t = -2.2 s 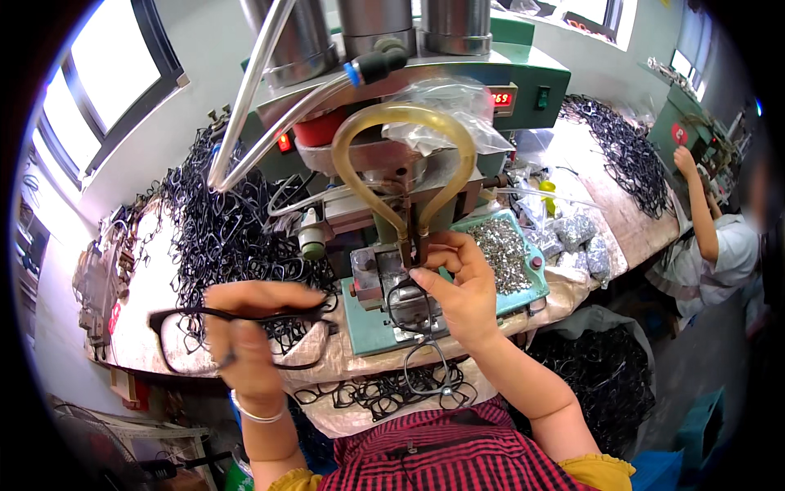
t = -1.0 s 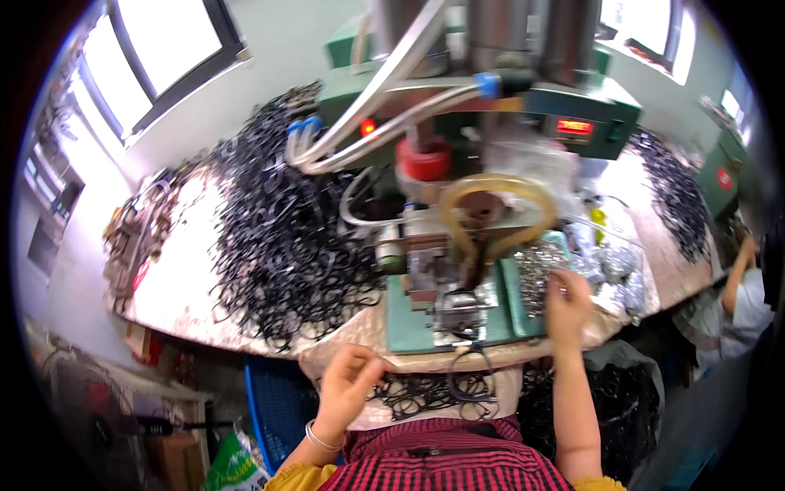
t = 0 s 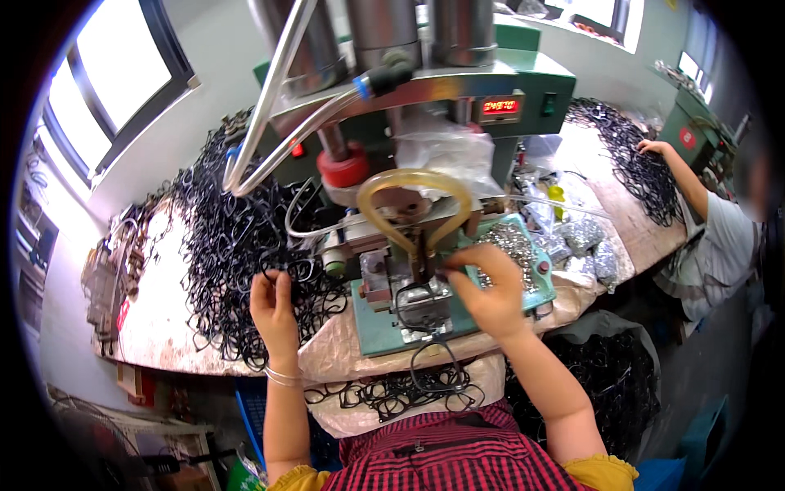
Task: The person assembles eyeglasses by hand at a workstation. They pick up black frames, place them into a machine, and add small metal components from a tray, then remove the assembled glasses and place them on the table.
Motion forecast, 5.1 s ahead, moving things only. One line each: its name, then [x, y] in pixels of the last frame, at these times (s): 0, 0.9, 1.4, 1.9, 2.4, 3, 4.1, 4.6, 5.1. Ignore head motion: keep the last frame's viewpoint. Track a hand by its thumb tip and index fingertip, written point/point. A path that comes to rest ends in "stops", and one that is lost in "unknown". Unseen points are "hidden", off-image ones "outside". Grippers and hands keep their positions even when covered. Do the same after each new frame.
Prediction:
black eyeglass frame: [276, 277] [431, 339] [427, 338] [427, 338] [427, 338] hidden hidden hidden hidden
black eyeglass frame: hidden hidden hidden hidden [263, 270] [304, 293] [429, 338] stops
left hand: [280, 279]/[283, 283] [430, 355]/[438, 338] [387, 350]/[378, 334] [284, 273]/[286, 261] [276, 267]/[277, 255] [338, 290]/[334, 281] [239, 241]/[233, 234] [266, 281]/[275, 278] [302, 309]/[303, 305]
right hand: [457, 278]/[457, 263] [504, 272]/[507, 260] [508, 258]/[509, 251] [505, 262]/[506, 255] [473, 278]/[475, 267] [425, 285]/[436, 244] [499, 247]/[497, 239] [548, 294]/[549, 286] [440, 277]/[452, 249]

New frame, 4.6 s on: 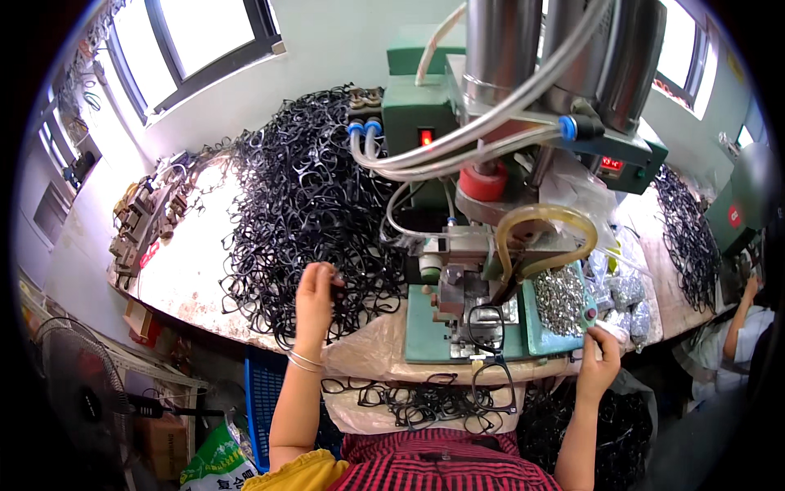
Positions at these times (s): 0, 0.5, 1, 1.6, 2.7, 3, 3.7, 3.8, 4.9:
black eyeglass frame: hidden [364, 311] [422, 309] [488, 353] [487, 358] [487, 358] hidden hidden hidden
black eyeglass frame: hidden hidden hidden hidden hidden [289, 214] [475, 356] [474, 357] [481, 355]
left hand: [326, 263]/[334, 262] [358, 300]/[360, 297] [439, 310]/[443, 310] [469, 368]/[497, 357] [308, 202]/[303, 208] [292, 204]/[305, 202] [487, 325]/[500, 355] [488, 323]/[501, 353] [345, 236]/[340, 241]
right hand: [588, 340]/[592, 333] [505, 302]/[522, 278] [496, 305]/[516, 268] [558, 298]/[562, 293] [579, 337]/[582, 331] [505, 295]/[518, 275] [550, 306]/[557, 295] [553, 309]/[559, 301] [574, 318]/[575, 311]

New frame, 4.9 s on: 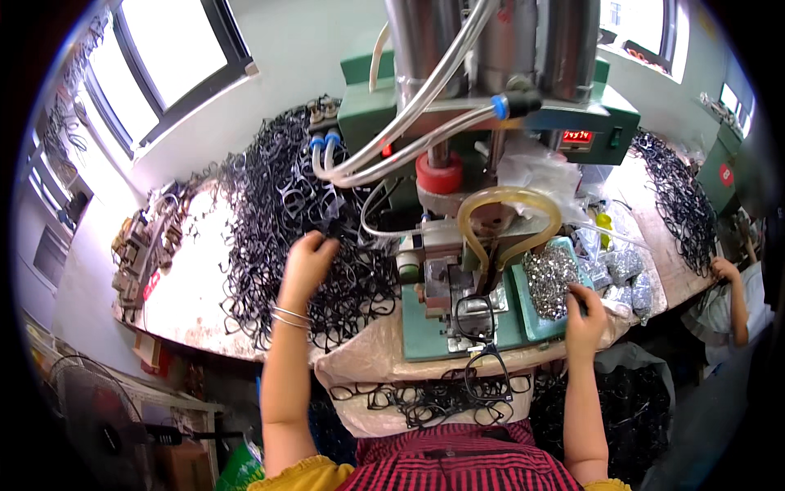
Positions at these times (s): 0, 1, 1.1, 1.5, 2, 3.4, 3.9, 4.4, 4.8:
black eyeglass frame: [324, 236] [356, 270] [397, 305] [468, 348] [478, 356] hidden hidden hidden hidden
black eyeglass frame: hidden hidden hidden hidden hidden [398, 359] [482, 349] stops
left hand: [333, 245]/[329, 251] [398, 281]/[401, 274] [437, 334]/[441, 324] [479, 357]/[490, 349] [292, 330]/[286, 320] [383, 318]/[406, 326] [487, 335]/[497, 344] [313, 336]/[328, 336] [329, 296]/[332, 284]
right hand: [572, 299]/[572, 292] [487, 296]/[501, 260] [504, 303]/[507, 273] [542, 275]/[545, 271] [582, 287]/[581, 282] [488, 291]/[504, 256] [542, 294]/[547, 285] [585, 292]/[583, 282] [550, 286]/[552, 279]

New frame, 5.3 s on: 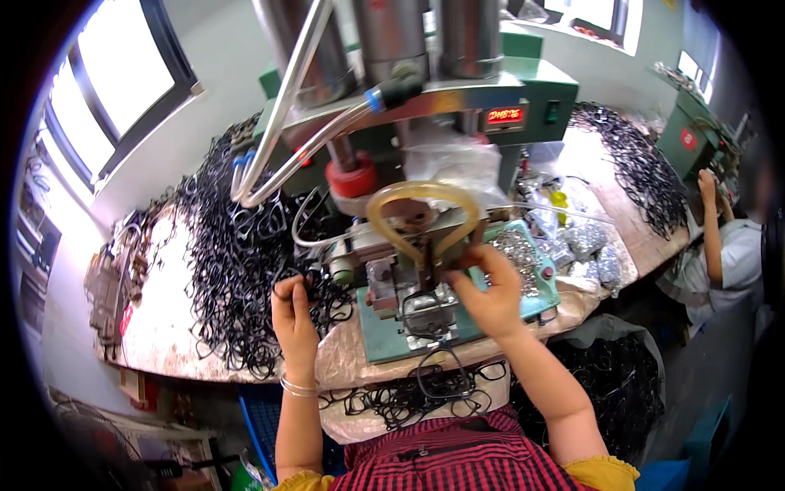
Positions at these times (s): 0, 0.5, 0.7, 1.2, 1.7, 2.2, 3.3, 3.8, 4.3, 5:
black eyeglass frame: [300, 288] [309, 349] [397, 337] [436, 345] [443, 343] [443, 343] hidden hidden hidden hidden
black eyeglass frame: hidden hidden hidden hidden hidden [247, 326] [435, 346] stops
black eyeglass frame: hidden hidden hidden hidden hidden hidden hidden hidden [438, 351] [350, 419]
left hand: [299, 287]/[304, 282] [323, 343]/[316, 340] [424, 371]/[429, 359] [440, 354]/[445, 341] [280, 334]/[284, 322] [228, 319]/[241, 319] [428, 368]/[452, 351] [415, 363]/[422, 350] [457, 365]/[441, 348] [331, 431]/[334, 422]
right hand: [454, 276]/[463, 255] [434, 284]/[443, 251] [450, 296]/[451, 263] [490, 267]/[491, 261] [486, 251]/[488, 242] [541, 309]/[544, 303] [498, 275]/[501, 259] [479, 251]/[483, 247] [501, 246]/[500, 241] [444, 277]/[445, 267]

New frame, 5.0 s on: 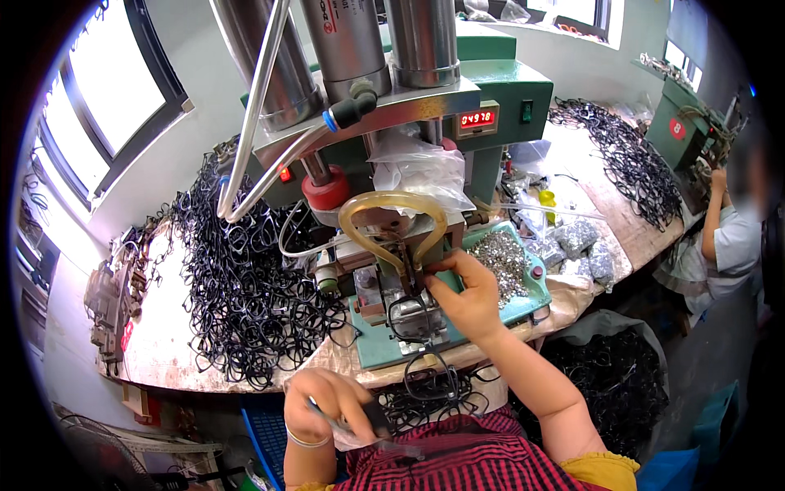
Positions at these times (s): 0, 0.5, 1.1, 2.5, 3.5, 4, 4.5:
black eyeglass frame: [346, 423] [371, 356] [320, 280] [423, 339] [423, 347] stops
left hand: [322, 432]/[326, 424] [407, 410]/[370, 409] [354, 269]/[339, 284] [464, 378]/[441, 377] [334, 418]/[330, 416] [343, 402]/[339, 409] [343, 428]/[338, 428]
right hand: [431, 281]/[432, 271] [418, 298]/[430, 259] [491, 278]/[495, 268] [483, 274]/[477, 256] [496, 263]/[496, 256] [521, 293]/[522, 286] [425, 288]/[435, 260]

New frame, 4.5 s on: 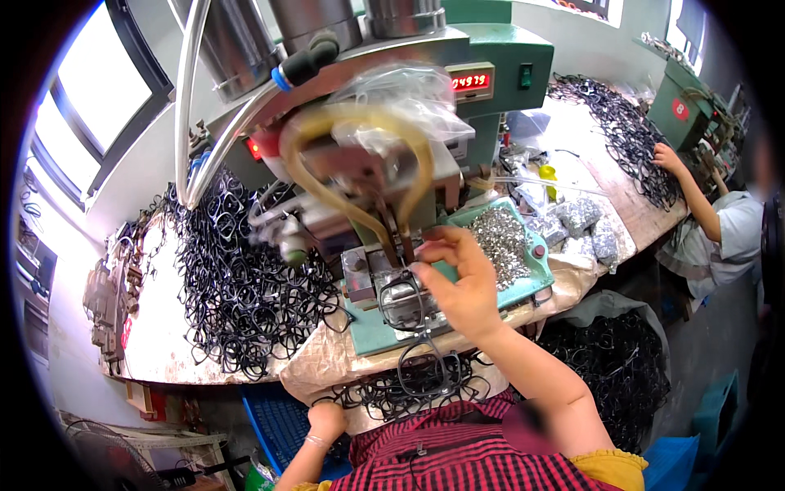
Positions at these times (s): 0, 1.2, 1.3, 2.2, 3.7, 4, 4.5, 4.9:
black eyeglass frame: hidden [304, 292] [296, 294] [297, 304] [418, 334] stops
bunch of black eyeglass frames: [411, 388] [411, 388] [411, 388] [411, 388] [411, 388] [445, 384] hidden hidden
left hand: [342, 415]/[338, 415] [303, 315]/[304, 305] [295, 309]/[296, 300] [278, 321]/[286, 307] [365, 399]/[353, 372] [442, 410]/[423, 373] [416, 383]/[418, 375] [429, 371]/[432, 359]
right hand: [418, 269]/[427, 239] [500, 263]/[505, 252] [503, 269]/[509, 259] [426, 265]/[424, 256] [510, 247]/[508, 239] [505, 255]/[504, 249] [538, 275]/[538, 266] [436, 259]/[442, 233]

